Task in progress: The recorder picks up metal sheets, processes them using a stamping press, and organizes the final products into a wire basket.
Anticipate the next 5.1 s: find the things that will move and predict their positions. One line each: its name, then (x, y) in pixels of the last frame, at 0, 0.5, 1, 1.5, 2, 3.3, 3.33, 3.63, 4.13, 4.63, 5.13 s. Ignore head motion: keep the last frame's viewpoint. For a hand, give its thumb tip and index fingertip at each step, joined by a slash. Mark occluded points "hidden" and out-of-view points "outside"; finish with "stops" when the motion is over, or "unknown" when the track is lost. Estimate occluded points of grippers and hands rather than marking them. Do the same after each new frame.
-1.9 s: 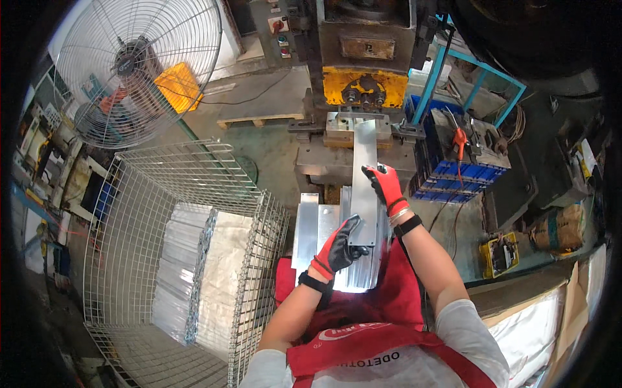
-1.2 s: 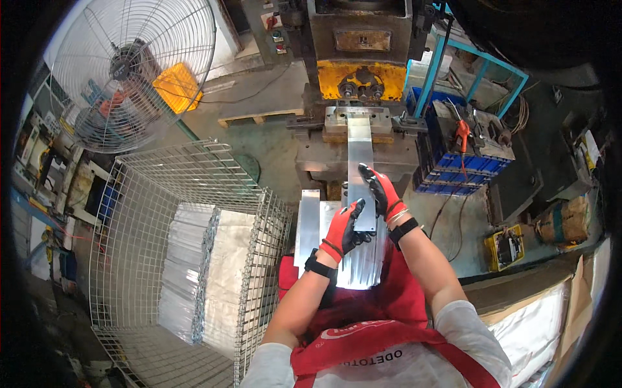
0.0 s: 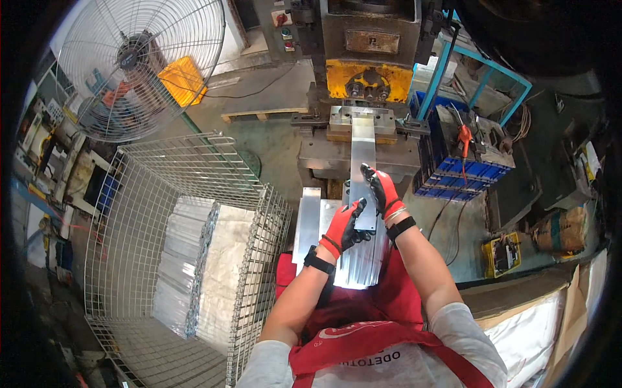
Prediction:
long silver metal strip: (363, 175) (361, 174) (352, 196) (321, 227) (312, 228) stops
long silver metal strip: hidden hidden hidden hidden hidden hidden hidden (388, 229) (385, 228) (383, 227) (366, 198)
left hand: (370, 233)/(363, 202) (363, 216)/(366, 202) (352, 244)/(365, 247) (333, 276)/(320, 270) (322, 270)/(299, 264) (329, 267)/(315, 261) (329, 268)/(315, 261) (335, 265)/(324, 261) (337, 267)/(326, 262) (340, 266)/(331, 260) (360, 260)/(365, 243)
right hand: (367, 170)/(360, 172) (371, 172)/(363, 168) (369, 205)/(353, 197) (366, 236)/(353, 233) (380, 226)/(397, 216) (386, 219)/(396, 217) (386, 219)/(397, 216) (378, 224)/(399, 213) (377, 225)/(396, 210) (379, 215)/(386, 208) (380, 175)/(379, 176)

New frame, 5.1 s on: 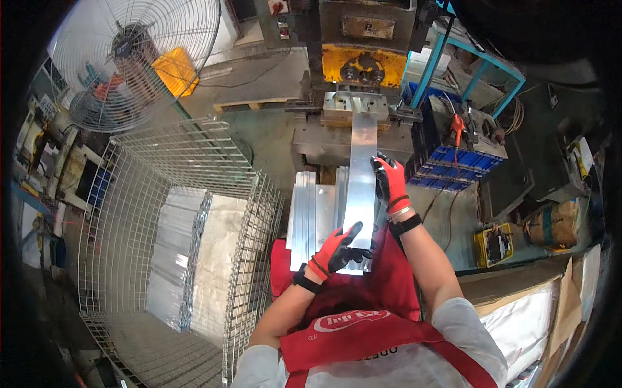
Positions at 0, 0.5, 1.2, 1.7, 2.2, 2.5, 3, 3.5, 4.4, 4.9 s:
long silver metal strip: (362, 181) (354, 156) (357, 160) (357, 160) (358, 159) (357, 161) (346, 217) (361, 166) (357, 159) (356, 160)
left hand: (356, 243)/(360, 227) (349, 195)/(357, 192) (360, 195)/(359, 190) (358, 200)/(359, 191) (353, 185)/(360, 190) (346, 194)/(359, 198) (319, 230)/(316, 211) (349, 219)/(363, 213) (353, 191)/(360, 194) (354, 190)/(360, 195)
right hand: (375, 159)/(374, 160) (358, 156)/(360, 165) (361, 156)/(362, 163) (361, 156)/(361, 165) (361, 157)/(363, 166) (360, 160)/(365, 171) (377, 218)/(370, 205) (370, 157)/(374, 165) (358, 155)/(354, 157) (358, 154)/(355, 160)

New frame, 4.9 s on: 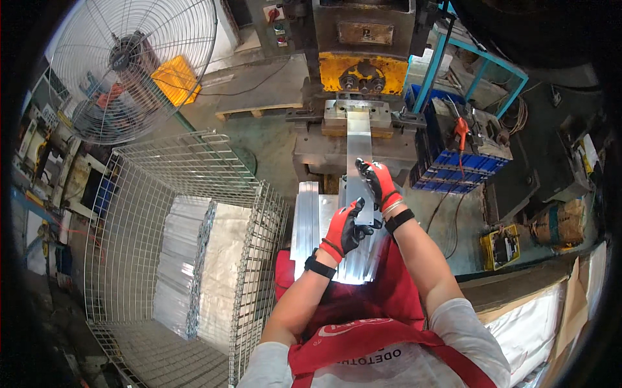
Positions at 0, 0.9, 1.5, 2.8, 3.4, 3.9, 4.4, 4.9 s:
long silver metal strip: (360, 170) (366, 179) (324, 226) (316, 223) stops
long silver metal strip: hidden hidden hidden (377, 216) (362, 169) stops
left hand: (358, 201)/(364, 205) (355, 219)/(363, 219) (320, 265)/(315, 271) (353, 252)/(343, 229) (359, 227)/(358, 197) (355, 197)/(362, 200) stops
right hand: (362, 163)/(359, 169) (374, 175)/(365, 172) (359, 235)/(352, 227) (395, 179)/(394, 179) (365, 168)/(367, 176) (365, 161)/(360, 166) (364, 162)/(366, 173) (365, 162)/(364, 171)

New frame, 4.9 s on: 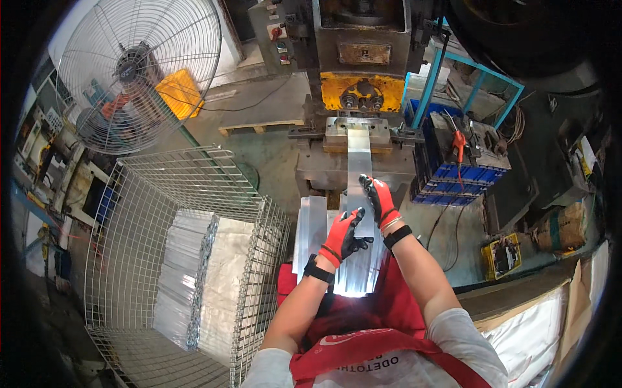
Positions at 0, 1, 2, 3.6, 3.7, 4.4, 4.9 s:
long silver metal strip: (361, 184) (362, 182) (369, 203) (362, 184) (362, 184) (373, 203) (345, 230)
left hand: (358, 212)/(363, 211) (354, 217)/(362, 215) (317, 237)/(320, 225) (357, 214)/(366, 218) (357, 214)/(365, 218) (355, 250)/(366, 245) (350, 288)/(342, 279)
right hand: (365, 177)/(364, 186) (369, 184)/(366, 186) (371, 200)/(376, 199) (363, 176)/(360, 182) (363, 175)/(360, 182) (380, 198)/(373, 193) (369, 229)/(354, 226)

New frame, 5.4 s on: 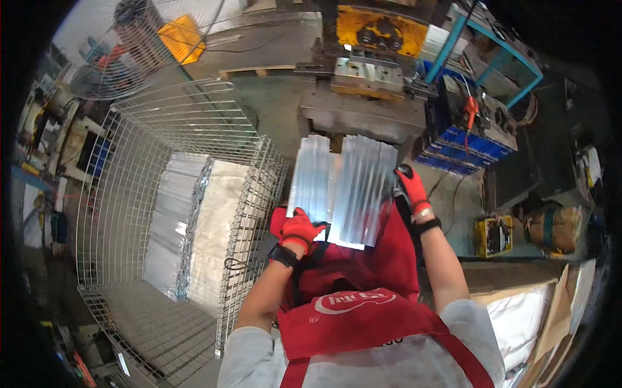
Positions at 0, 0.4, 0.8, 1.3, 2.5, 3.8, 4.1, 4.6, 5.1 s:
long silver metal strip: hidden hidden (380, 190) (382, 185) (365, 127) (362, 129) (362, 128) (362, 135) (343, 191)
left hand: (323, 228)/(294, 211) (319, 225)/(300, 220) (325, 228)/(308, 223) (333, 235)/(318, 220) (362, 165)/(369, 164) (358, 156)/(368, 162) (359, 156)/(368, 162) (356, 181)/(361, 183) (324, 192)/(312, 153)
right hand: (394, 171)/(398, 167) (376, 175)/(389, 175) (379, 175)/(392, 174) (378, 163)/(381, 161) (370, 125)/(364, 124) (365, 126)/(359, 136) (366, 126)/(362, 133) (366, 139)/(378, 125) (371, 198)/(370, 187)

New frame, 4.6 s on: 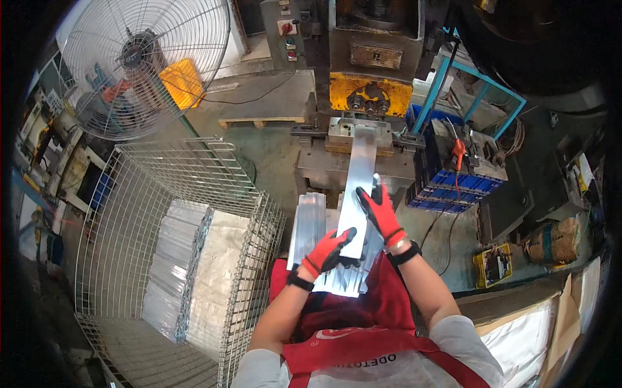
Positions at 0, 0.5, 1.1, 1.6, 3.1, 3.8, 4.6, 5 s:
long silver metal strip: (358, 192) (341, 247) (356, 191) (357, 185) (367, 203) (314, 243) stops
left hand: (353, 236)/(357, 237) (323, 248)/(311, 213) (349, 248)/(358, 233) (355, 218)/(365, 220) (361, 246)/(372, 244) (311, 268)/(307, 272) (310, 267)/(298, 267) (322, 271)/(313, 270)
right hand: (361, 196)/(372, 181) (367, 251)/(366, 240) (363, 175)/(367, 184) (361, 180)/(354, 176) (379, 199)/(369, 192) (378, 233)/(372, 228) (378, 226)/(391, 223) (378, 226)/(390, 224)

